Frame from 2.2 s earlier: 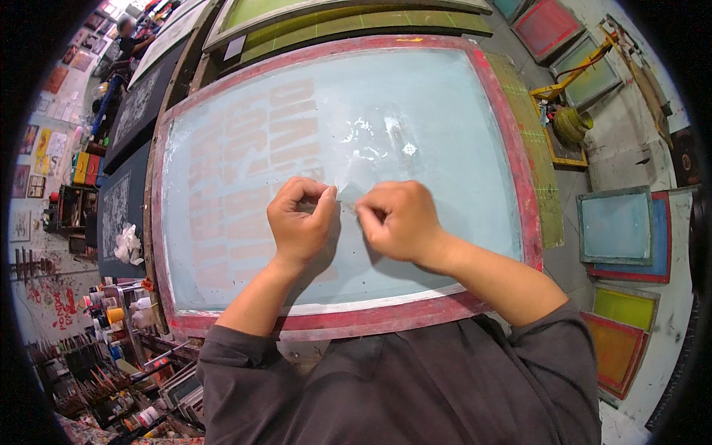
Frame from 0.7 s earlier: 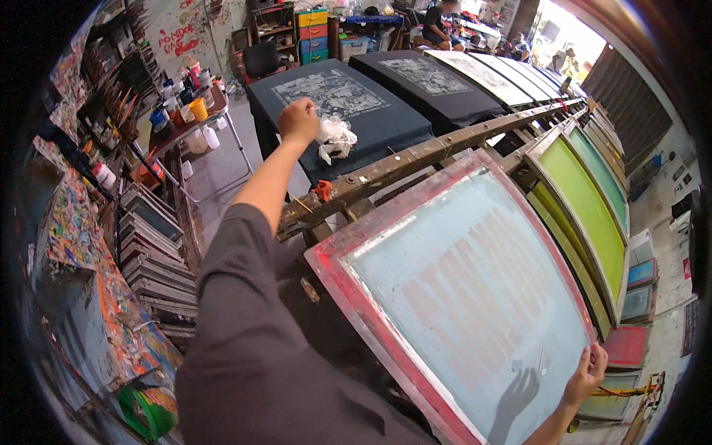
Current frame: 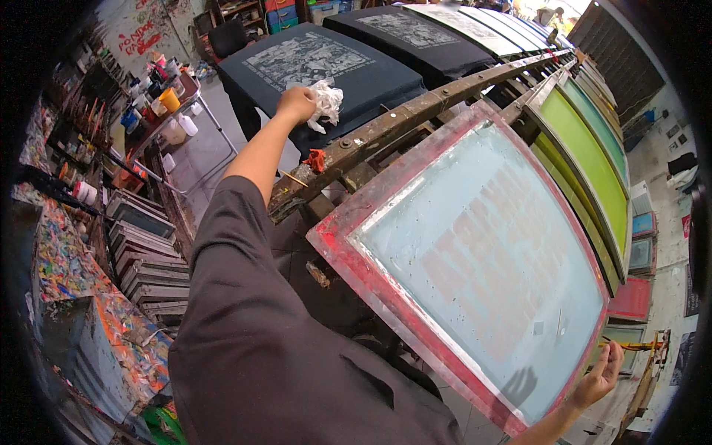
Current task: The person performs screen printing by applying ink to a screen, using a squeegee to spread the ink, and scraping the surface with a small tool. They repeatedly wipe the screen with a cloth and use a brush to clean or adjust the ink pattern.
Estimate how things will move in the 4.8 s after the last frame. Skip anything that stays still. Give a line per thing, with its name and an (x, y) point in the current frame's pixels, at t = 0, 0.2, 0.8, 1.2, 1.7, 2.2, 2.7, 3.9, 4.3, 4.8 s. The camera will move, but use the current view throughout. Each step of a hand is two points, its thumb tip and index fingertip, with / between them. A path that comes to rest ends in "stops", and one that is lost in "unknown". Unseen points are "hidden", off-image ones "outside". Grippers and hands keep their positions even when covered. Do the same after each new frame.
small orange rag: (316, 160) (316, 160) (409, 188) (519, 370) (535, 300) (514, 328) (520, 328) (528, 313) (575, 272) (569, 305)
left hand: (311, 102)/(309, 100) (316, 105)/(311, 102) (415, 208)/(423, 178) (500, 385)/(528, 358) (487, 373)/(491, 333) (485, 376)/(491, 336) (483, 378)/(490, 337) (475, 378)/(486, 338) stops
right hand: (608, 349)/(610, 343) (614, 355)/(615, 349) (571, 341)/(575, 328) (530, 375)/(532, 367) (539, 315)/(538, 309) (530, 332)/(525, 329) (529, 336)/(527, 333) (536, 317)/(533, 311) (573, 278)/(572, 273) (566, 316)/(565, 310)

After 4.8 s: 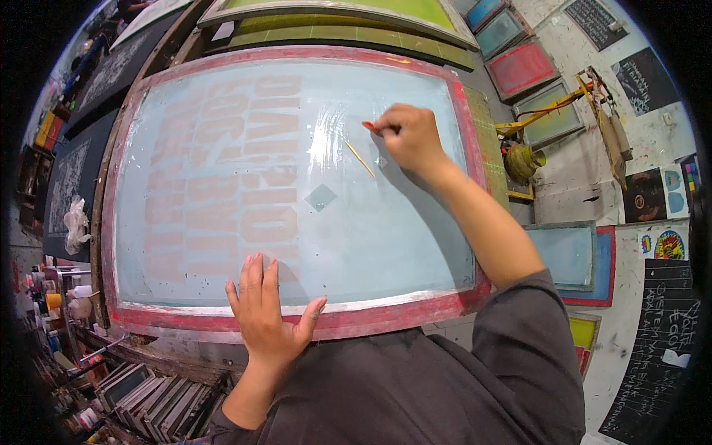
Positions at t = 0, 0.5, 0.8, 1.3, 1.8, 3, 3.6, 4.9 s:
small orange rag: (370, 127) (364, 123) (379, 196) (409, 167) (413, 197) (95, 235) (88, 224) (88, 224)
thin wooden stick: (359, 158) (359, 158) (359, 158) (359, 158) (359, 158) hidden hidden (97, 177)
left hand: (313, 301)/(271, 262) (313, 302)/(268, 262) (314, 303)/(267, 266) (269, 322)/(250, 268) (179, 358)/(187, 303) (131, 312)/(125, 300) (122, 340)/(121, 319) (129, 365)/(126, 349)
right hand: (384, 140)/(373, 135) (380, 129)/(371, 126) (392, 190)/(386, 190) (416, 169)/(411, 168) (423, 199)/(420, 199) (102, 227)/(96, 230) (116, 147)/(112, 134) (117, 169)/(118, 169)

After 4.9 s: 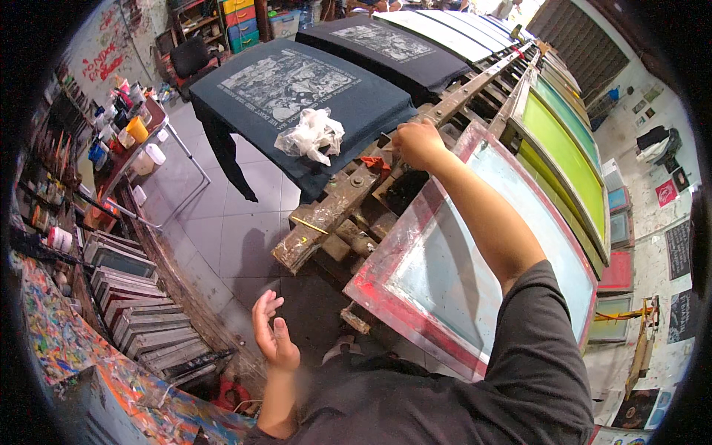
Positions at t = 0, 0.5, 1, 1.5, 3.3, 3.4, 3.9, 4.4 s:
red-framed light blue printing screen: (478, 256) (478, 256) (485, 267) (593, 249) outside outside outside outside
thin wooden stick: (390, 132) (405, 146) hidden hidden hidden hidden hidden hidden
left hand: (276, 317)/(269, 292) (378, 255)/(354, 228) (377, 200)/(382, 194) (556, 319)/(555, 290) outside outside outside outside
right hand: (404, 148)/(400, 147) (535, 199)/(555, 173) (585, 427)/(597, 428) outside outside outside outside outside

